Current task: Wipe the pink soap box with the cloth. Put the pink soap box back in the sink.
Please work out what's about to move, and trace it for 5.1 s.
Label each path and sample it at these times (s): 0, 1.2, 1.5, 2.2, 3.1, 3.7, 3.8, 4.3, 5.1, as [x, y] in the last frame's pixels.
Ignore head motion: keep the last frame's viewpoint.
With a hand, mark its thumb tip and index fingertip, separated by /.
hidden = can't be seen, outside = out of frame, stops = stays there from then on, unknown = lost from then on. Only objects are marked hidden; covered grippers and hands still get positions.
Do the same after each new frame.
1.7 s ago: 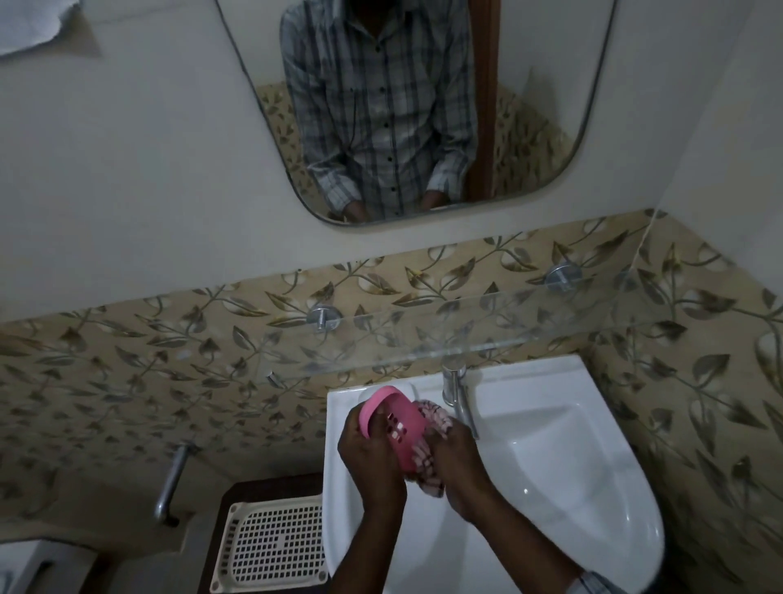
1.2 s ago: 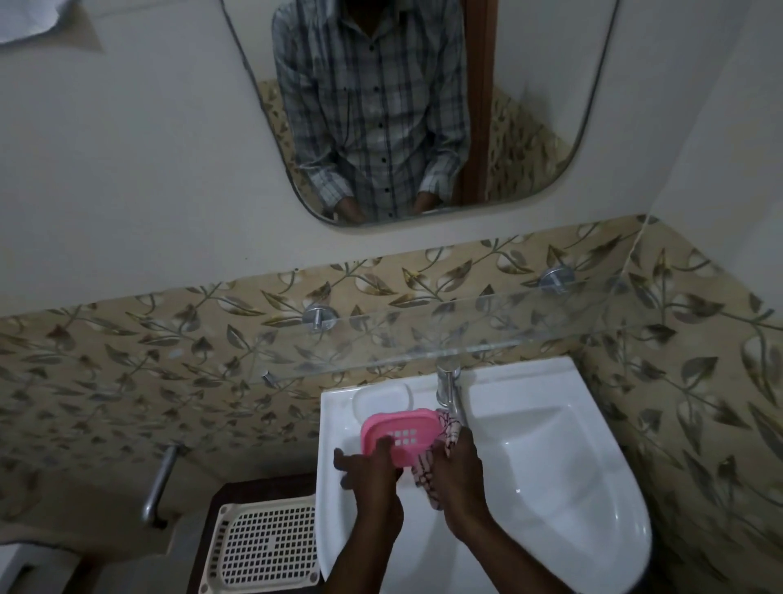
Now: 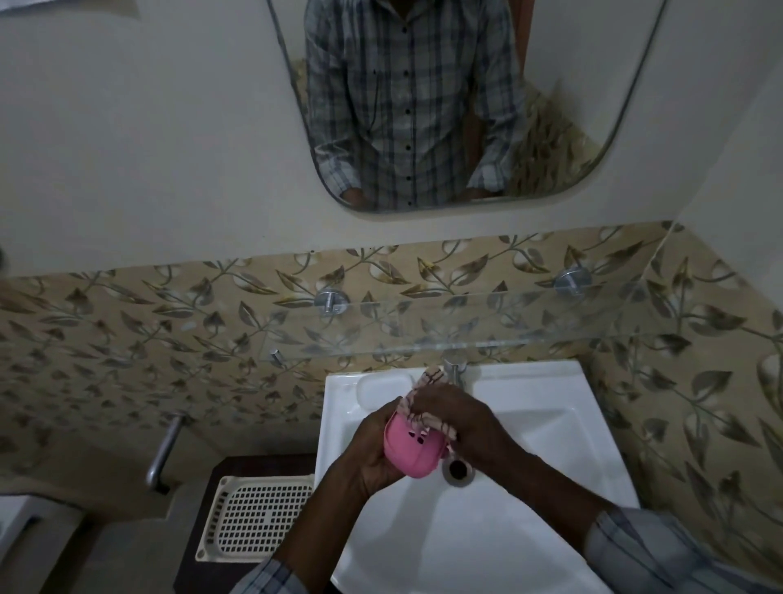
pink soap box base: [414, 443] [410, 423] [411, 433] [410, 419] [409, 423] [397, 411] [407, 414] [530, 385] [500, 386]
checked cloth: [427, 404] [437, 412] [412, 389] [447, 434] [449, 424] [525, 423] [531, 435] [544, 482] [542, 449]
left hand: [419, 400]/[441, 411] [407, 384]/[424, 398] [405, 396]/[428, 397] [398, 386]/[430, 403] [409, 389]/[431, 405] [384, 378]/[432, 392] [404, 386]/[440, 399] [542, 415]/[520, 353] [506, 412]/[512, 388]
right hand: [418, 417]/[407, 401] [441, 411]/[424, 393] [414, 399]/[421, 388] [447, 441]/[432, 428] [444, 438]/[435, 439] [530, 422]/[520, 400] [536, 431]/[528, 409] [547, 482]/[544, 468] [544, 436]/[541, 436]

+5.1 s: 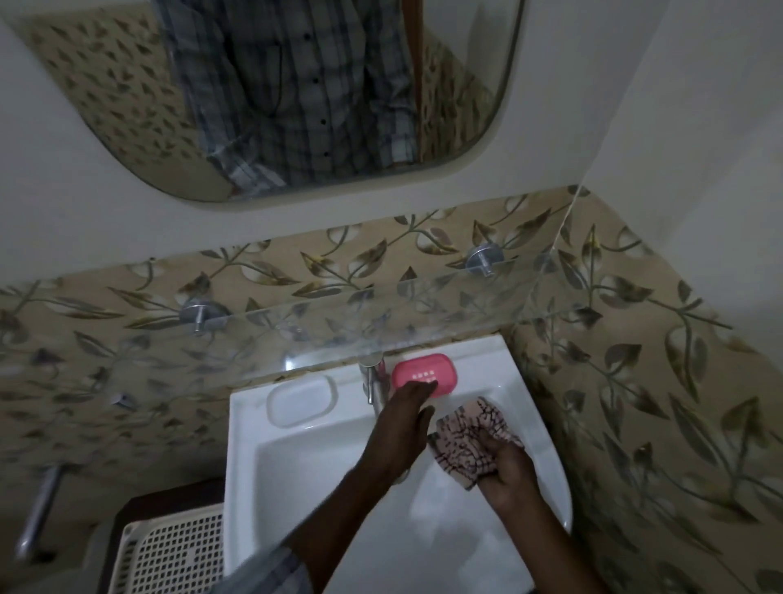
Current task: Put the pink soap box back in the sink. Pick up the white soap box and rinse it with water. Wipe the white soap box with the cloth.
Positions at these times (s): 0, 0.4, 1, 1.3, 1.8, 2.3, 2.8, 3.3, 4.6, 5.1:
white soap box lid: [301, 400] [301, 400] [314, 426] [338, 477] [333, 480] [309, 467] [328, 456] [313, 451] [337, 467] [324, 461]
checked cloth: [470, 440] [434, 466] [438, 479] [438, 474] [427, 482] [421, 476] [348, 455] [361, 452] [378, 453] [344, 458]
left hand: [428, 410]/[433, 381] [300, 452]/[256, 415] [318, 462]/[291, 409] [329, 510]/[343, 443] [321, 506]/[332, 436] [318, 453]/[314, 416] [320, 412]/[353, 422] [323, 398]/[349, 416] [355, 461]/[334, 400] [338, 423]/[364, 433]
right hand: [470, 428]/[469, 424] [429, 454]/[425, 435] [447, 479]/[432, 460] [447, 478]/[441, 457] [424, 481]/[425, 459] [412, 472]/[412, 443] [343, 466]/[338, 438] [350, 474]/[327, 465] [345, 439]/[346, 426] [330, 491]/[331, 431]

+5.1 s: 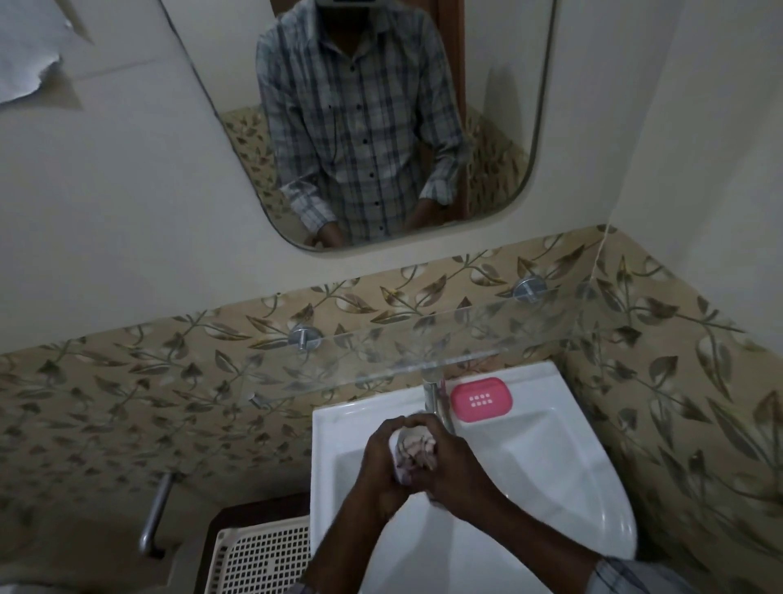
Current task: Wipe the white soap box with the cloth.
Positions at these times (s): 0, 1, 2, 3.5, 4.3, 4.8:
white soap box lid: [401, 453] [391, 468] [400, 483] [387, 438] [389, 437] [377, 428]
checked cloth: [417, 451] [403, 455] [398, 428] [394, 415] [395, 401] [411, 451]
left hand: [410, 426]/[432, 434] [389, 442]/[412, 444] [402, 435]/[402, 447] [388, 434]/[378, 433] [378, 414]/[393, 402] [347, 425]/[352, 424]
right hand: [407, 477]/[406, 429] [421, 478]/[405, 461] [414, 442]/[392, 400] [404, 431]/[394, 411] [397, 411]/[398, 402] [410, 434]/[414, 418]

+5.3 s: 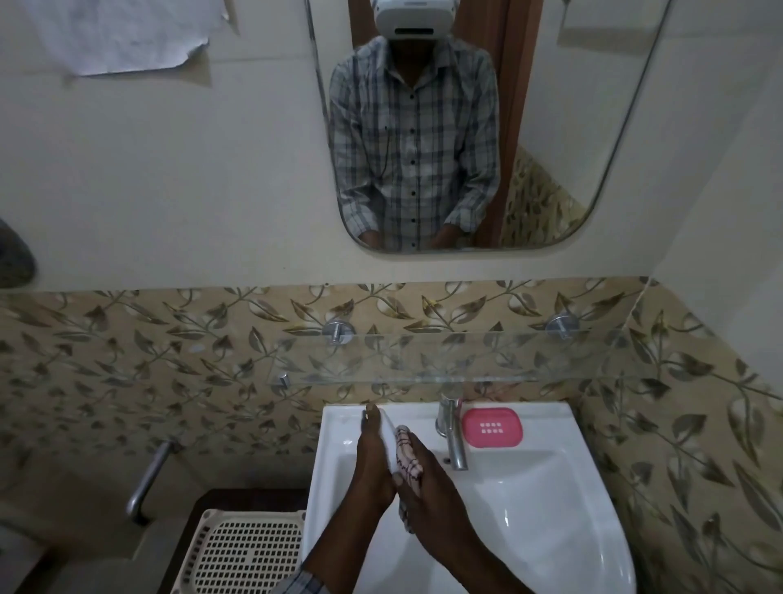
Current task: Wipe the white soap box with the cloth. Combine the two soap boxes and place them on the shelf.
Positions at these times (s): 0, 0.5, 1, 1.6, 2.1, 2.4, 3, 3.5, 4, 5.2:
white soap box lid: [389, 441] [399, 449] [405, 438] [390, 446] [388, 453] [396, 453] [396, 453] [404, 455] [394, 434] [433, 426]
checked cloth: [407, 463] [420, 461] [432, 459] [441, 426] [439, 454] [413, 444] [414, 452] [428, 465] [515, 449] [394, 414]
left hand: [375, 405]/[403, 430] [401, 408]/[418, 413] [391, 427]/[392, 427] [372, 413]/[401, 433] [381, 418]/[407, 439] [388, 421]/[422, 441] [394, 423]/[420, 434] [394, 434]/[414, 428] [389, 424]/[404, 432] [432, 437]/[424, 403]
right hand: [390, 469]/[405, 428] [402, 391]/[397, 395] [403, 447]/[407, 436] [440, 438]/[435, 404] [451, 451]/[442, 428] [421, 473]/[399, 442] [428, 453]/[413, 447] [431, 448]/[412, 442] [520, 437]/[511, 429] [450, 423]/[441, 436]

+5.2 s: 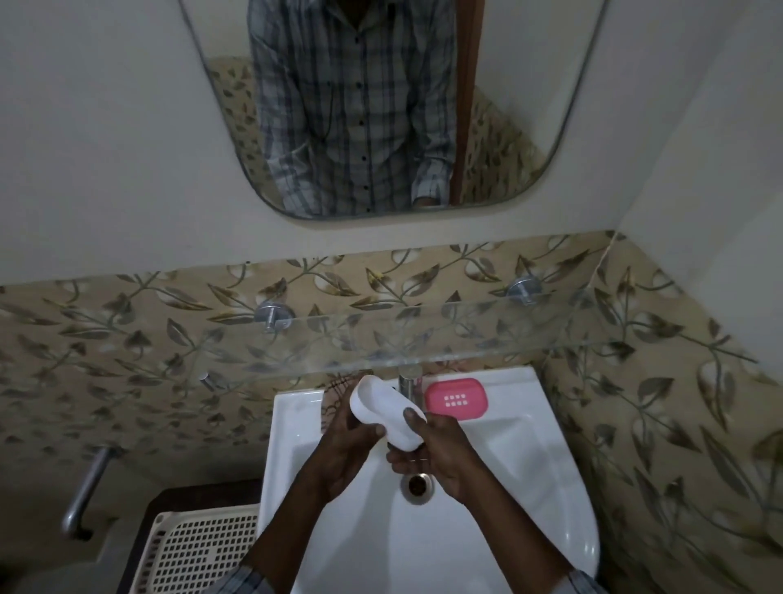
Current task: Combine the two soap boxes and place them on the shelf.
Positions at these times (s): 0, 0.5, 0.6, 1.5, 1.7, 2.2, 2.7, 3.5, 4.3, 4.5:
pink soap box base: [456, 399] [456, 401] [457, 411] [423, 436] [423, 437] [419, 433] [424, 416] [446, 399] [470, 411] [471, 411]
white soap box lid: [388, 413] [377, 417] [373, 419] [404, 437] [402, 433] [401, 429] [409, 413] [451, 378] [470, 391] [470, 394]
left hand: [386, 428]/[377, 388] [379, 430]/[367, 392] [376, 431]/[366, 393] [412, 435]/[409, 401] [411, 428]/[407, 397] [410, 425]/[407, 397] [403, 399]/[405, 389] [376, 392]/[364, 386] [341, 435]/[328, 423] [346, 435]/[349, 421]
right hand: [405, 409]/[397, 422] [463, 416]/[476, 423] [464, 429]/[467, 428] [420, 419]/[420, 414] [419, 420]/[419, 400] [413, 417]/[413, 397] [426, 394]/[416, 388] [481, 380]/[480, 377] [482, 387]/[493, 399] [485, 391]/[489, 397]

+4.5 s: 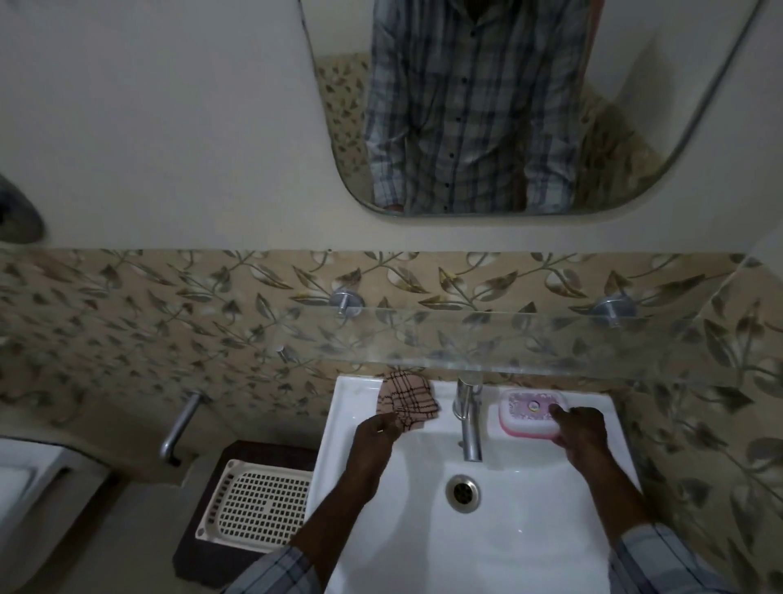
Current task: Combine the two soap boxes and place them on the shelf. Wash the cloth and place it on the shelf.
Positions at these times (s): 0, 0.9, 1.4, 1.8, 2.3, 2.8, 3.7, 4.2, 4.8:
pink soap box base: [531, 430] [506, 388] [491, 354] stops
white soap box lid: [533, 412] [510, 353] [493, 323] stops
checked cloth: [407, 398] [407, 398] [407, 398] [407, 398] [406, 397] [421, 425] [410, 443] [428, 448] [436, 480]
left hand: [398, 426]/[404, 414] [481, 365]/[468, 346] [456, 317]/[448, 319] [448, 319]/[437, 317] [398, 411]/[372, 411] [413, 433]/[425, 430] [417, 436]/[424, 431] [398, 439]/[400, 429] [391, 436]/[403, 457]
right hand: [551, 412]/[555, 419] [549, 349]/[543, 352] [518, 317]/[525, 335] [522, 313]/[533, 344] [449, 426]/[454, 444] [445, 463]/[440, 421] [438, 432]/[439, 436] [486, 443]/[483, 443] [507, 442]/[497, 443]

